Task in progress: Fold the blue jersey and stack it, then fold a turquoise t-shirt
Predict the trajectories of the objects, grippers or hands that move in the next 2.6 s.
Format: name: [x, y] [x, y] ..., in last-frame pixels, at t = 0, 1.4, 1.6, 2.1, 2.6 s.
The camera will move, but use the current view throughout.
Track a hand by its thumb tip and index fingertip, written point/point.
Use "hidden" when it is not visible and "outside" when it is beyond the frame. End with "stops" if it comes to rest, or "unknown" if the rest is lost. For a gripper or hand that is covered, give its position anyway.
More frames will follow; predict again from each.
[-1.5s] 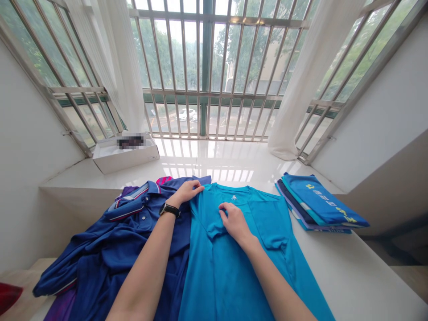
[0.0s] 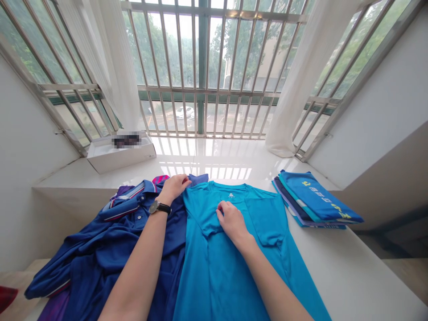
left hand: [190, 182]/[188, 184] [193, 190]/[191, 191] [200, 189]/[201, 187] [231, 201]/[230, 202] [253, 204]/[247, 199]
right hand: [218, 210]/[218, 211] [220, 222]/[222, 219] [219, 222]/[222, 220] [281, 191]/[277, 194] [264, 202]/[260, 198]

